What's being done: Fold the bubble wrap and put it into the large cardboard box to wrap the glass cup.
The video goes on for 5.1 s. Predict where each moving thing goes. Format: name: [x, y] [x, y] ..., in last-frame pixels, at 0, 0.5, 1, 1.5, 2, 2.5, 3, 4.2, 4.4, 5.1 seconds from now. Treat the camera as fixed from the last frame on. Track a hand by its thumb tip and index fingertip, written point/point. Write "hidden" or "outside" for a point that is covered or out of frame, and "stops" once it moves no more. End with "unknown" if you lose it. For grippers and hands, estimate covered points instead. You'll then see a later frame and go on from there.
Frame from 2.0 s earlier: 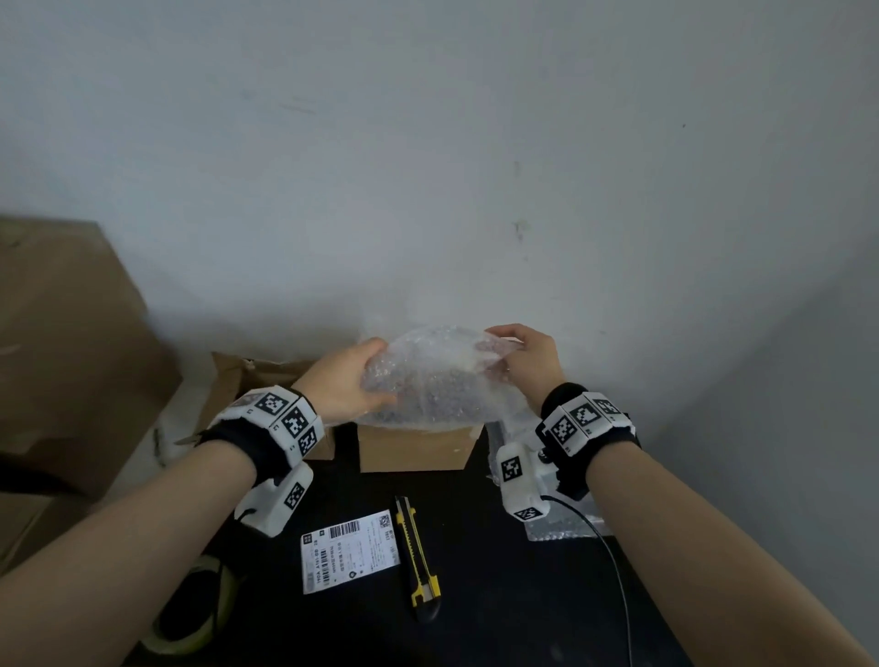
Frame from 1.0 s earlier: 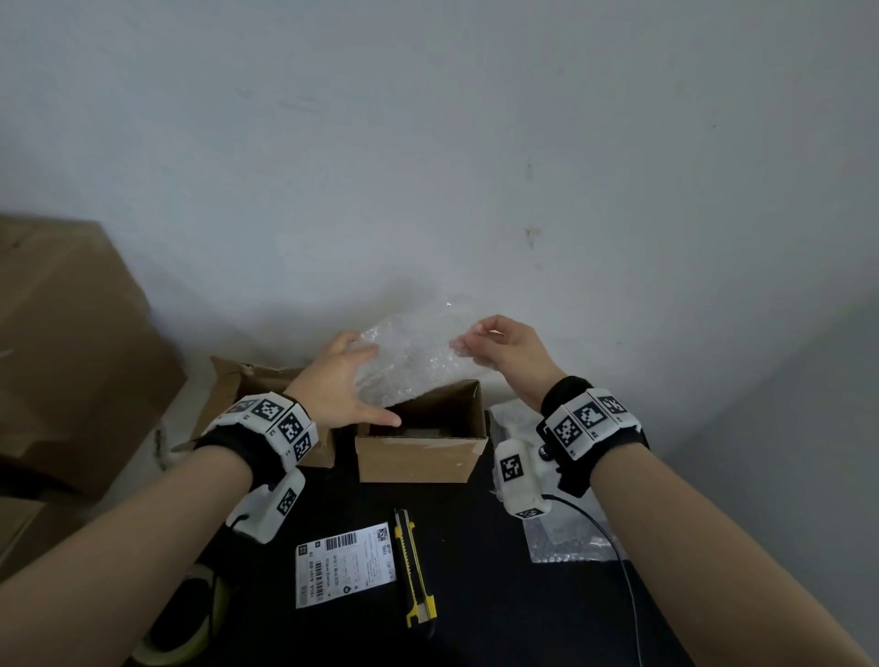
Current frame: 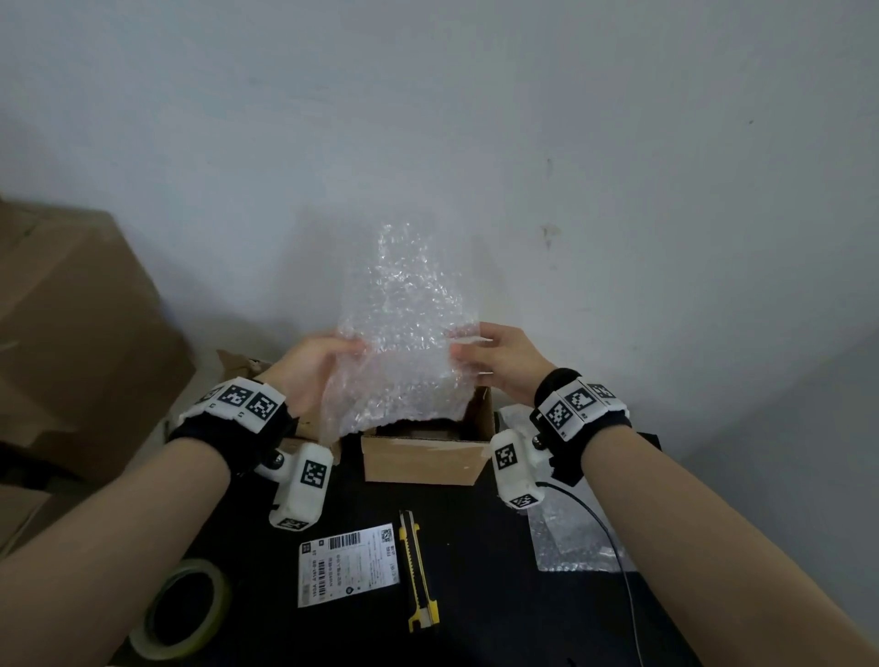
bubble wrap sheet: [404, 337] [428, 337] [422, 423] [419, 353] [420, 395] [430, 378] [430, 401] [384, 428] [390, 424] [393, 425]
open rectangular cardboard box: [426, 443] [426, 443] [426, 443] [426, 443] [426, 443] [426, 443] [426, 443] [415, 430] [418, 426] [425, 429]
left hand: [370, 345]/[379, 351] [358, 354]/[376, 344] [416, 393]/[408, 383] [385, 347]/[392, 331] [392, 365]/[390, 362] [390, 396]/[371, 360] [378, 425]/[375, 422] [373, 476]/[349, 396] [374, 476]/[357, 408] [376, 477]/[363, 417]
right hand: [451, 351]/[447, 337] [487, 363]/[479, 360] [463, 366]/[457, 336] [450, 369]/[448, 344] [464, 347]/[449, 362] [448, 372]/[454, 362] [446, 382]/[430, 374] [379, 441]/[389, 435] [391, 449]/[390, 444] [388, 440]/[386, 441]

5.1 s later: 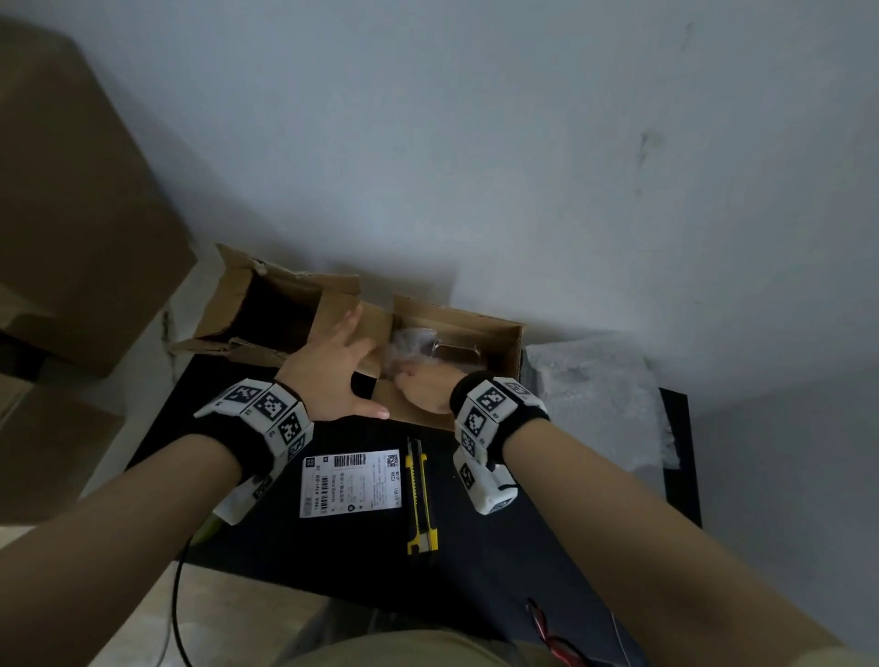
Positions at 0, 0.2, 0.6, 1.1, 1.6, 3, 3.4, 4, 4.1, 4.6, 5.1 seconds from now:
bubble wrap sheet: [597, 402] [597, 402] [597, 402] [597, 402] [598, 408] [639, 419] [624, 387] [537, 324] [525, 324] [465, 299] [453, 292]
left hand: [390, 410]/[380, 342] [390, 411]/[379, 341] [406, 361]/[393, 331] [568, 392]/[564, 377] [599, 437]/[592, 408] [624, 390]/[638, 387] [622, 361]/[630, 363] [526, 297]/[505, 294] [524, 302]/[502, 301] [482, 295]/[446, 265] [439, 261]/[402, 213]
right hand: [406, 370]/[402, 369] [396, 375]/[399, 377] [433, 366]/[430, 338] [591, 387]/[589, 364] [637, 445]/[634, 415] [688, 409]/[680, 393] [627, 404]/[636, 350] [601, 320]/[619, 323] [581, 315]/[593, 315] [502, 312]/[481, 278] [462, 350]/[479, 298]

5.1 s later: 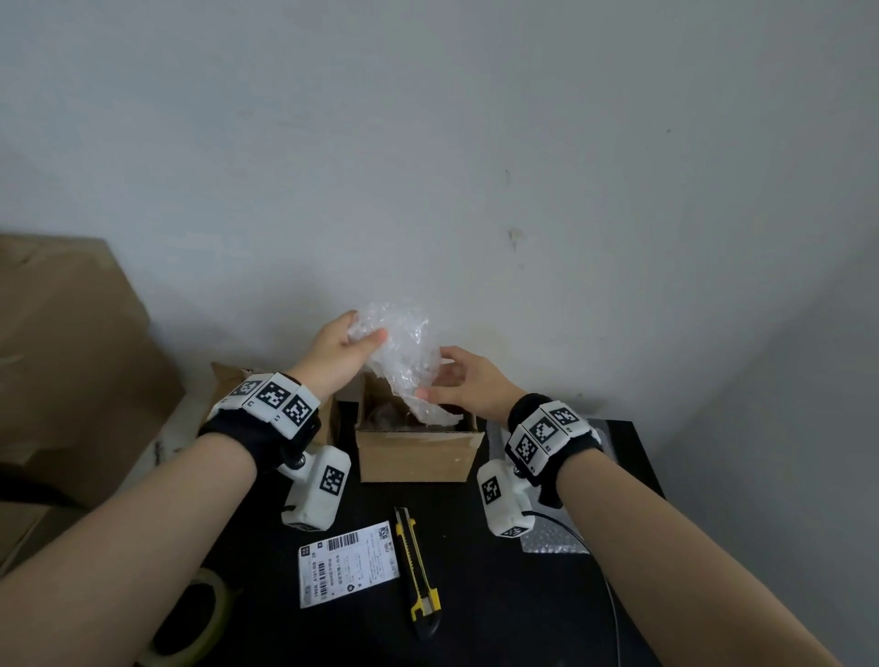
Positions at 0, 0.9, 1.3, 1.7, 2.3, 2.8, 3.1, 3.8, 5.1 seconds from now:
bubble wrap sheet: [405, 358] [418, 383] [415, 385] [445, 378] [440, 407] [444, 420] [443, 415] [463, 410] [460, 412]
open rectangular cardboard box: [419, 433] [419, 433] [419, 433] [419, 433] [419, 433] [418, 425] [413, 419] [438, 425] [430, 429]
left hand: [386, 328]/[355, 306] [395, 345]/[390, 341] [412, 373]/[401, 359] [430, 378]/[407, 362] [416, 440]/[406, 397] [429, 455]/[419, 408] [435, 443]/[438, 416] [444, 448]/[454, 408] [450, 442]/[418, 407]
right hand: [416, 391]/[424, 355] [438, 412]/[440, 401] [438, 364]/[436, 364] [453, 379]/[466, 367] [467, 419]/[456, 403] [438, 449]/[445, 438] [434, 441]/[434, 442] [482, 430]/[461, 394] [459, 434]/[475, 397]

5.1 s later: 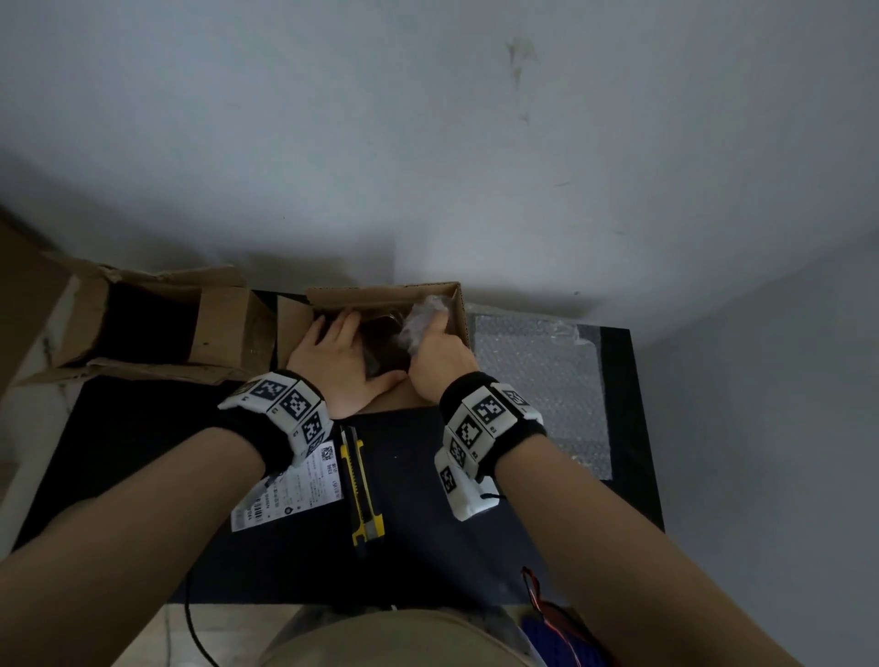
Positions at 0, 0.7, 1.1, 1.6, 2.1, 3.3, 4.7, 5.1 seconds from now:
bubble wrap sheet: [422, 323] [434, 338] [434, 332] [425, 340] [404, 348] stops
bubble wrap sheet: [540, 389] [540, 389] [540, 389] [540, 389] [540, 389] [534, 396] [551, 331] [414, 286]
open rectangular cardboard box: [380, 347] [389, 348] [385, 347] [371, 348] [341, 345] [353, 359] stops
left hand: [402, 369]/[367, 316] [407, 374]/[427, 328] [437, 377]/[445, 336] [433, 373]/[431, 370] [407, 374]/[407, 367] [512, 419]/[510, 378] [544, 285]/[538, 282] [377, 293]/[374, 240]
right hand: [415, 358]/[441, 309] [477, 349]/[485, 311] [474, 351]/[475, 332] [469, 356]/[468, 343] [426, 355]/[423, 352] [574, 420]/[567, 378] [613, 332]/[621, 315] [492, 269]/[501, 253]

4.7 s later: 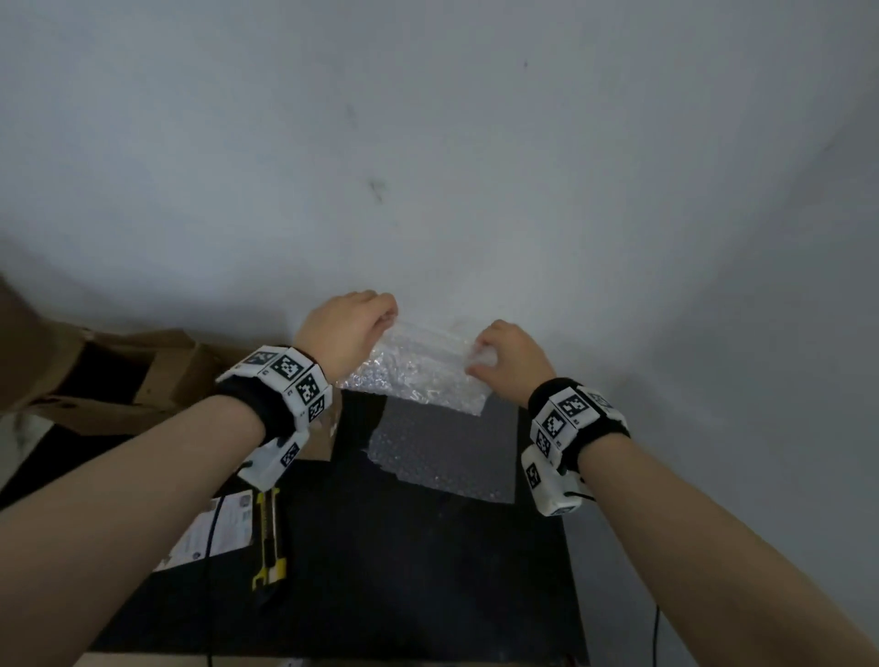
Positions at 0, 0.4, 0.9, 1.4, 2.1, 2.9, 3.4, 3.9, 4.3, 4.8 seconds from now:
bubble wrap sheet: [419, 367] [303, 330] [234, 349] [252, 380] [264, 399] [271, 407] stops
left hand: [388, 320]/[388, 321] [264, 326]/[268, 293] [174, 323]/[173, 296] [182, 361]/[197, 357] [229, 388]/[250, 374] [246, 412]/[231, 427] [239, 427]/[241, 431] [230, 441]/[225, 452] [234, 424]/[251, 413] [239, 429]/[252, 430]
right hand: [464, 365]/[474, 354] [353, 311]/[365, 304] [283, 328]/[300, 316] [310, 362]/[306, 349] [296, 401]/[286, 399] [301, 409]/[304, 406] [312, 406]/[296, 400] [308, 424]/[307, 430] [301, 427]/[299, 425] [281, 431]/[286, 391]

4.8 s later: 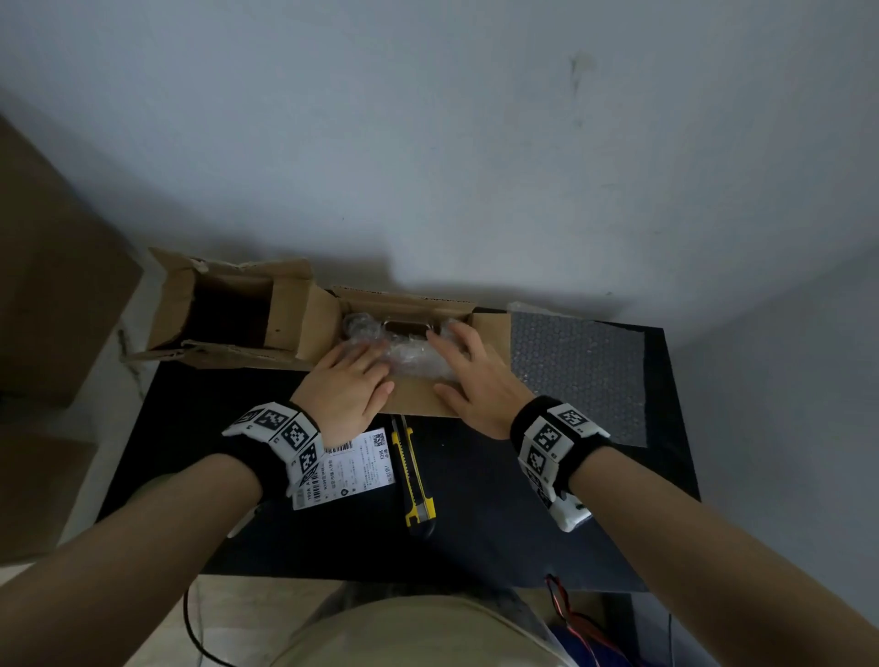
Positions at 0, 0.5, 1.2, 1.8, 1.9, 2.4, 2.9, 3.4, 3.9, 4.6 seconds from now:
bubble wrap sheet: [409, 358] [404, 353] [392, 348] stops
bubble wrap sheet: [577, 374] [577, 374] [577, 374] [577, 374] [577, 374] [574, 372] [605, 357] [613, 280] [438, 288] [414, 289]
left hand: [394, 382]/[387, 374] [394, 383]/[392, 365] [513, 326]/[512, 308] [579, 394]/[578, 371] [568, 402]/[565, 382] [558, 401]/[553, 375] [586, 353]/[576, 348] [631, 238]/[604, 246] [419, 275]/[422, 239] [399, 253]/[369, 237]
right hand: [434, 383]/[429, 335] [433, 383]/[425, 355] [525, 338]/[537, 305] [626, 394]/[623, 368] [621, 403]/[617, 376] [607, 413]/[607, 374] [628, 375]/[628, 371] [606, 294]/[615, 269] [469, 293]/[478, 248] [455, 274]/[457, 269]

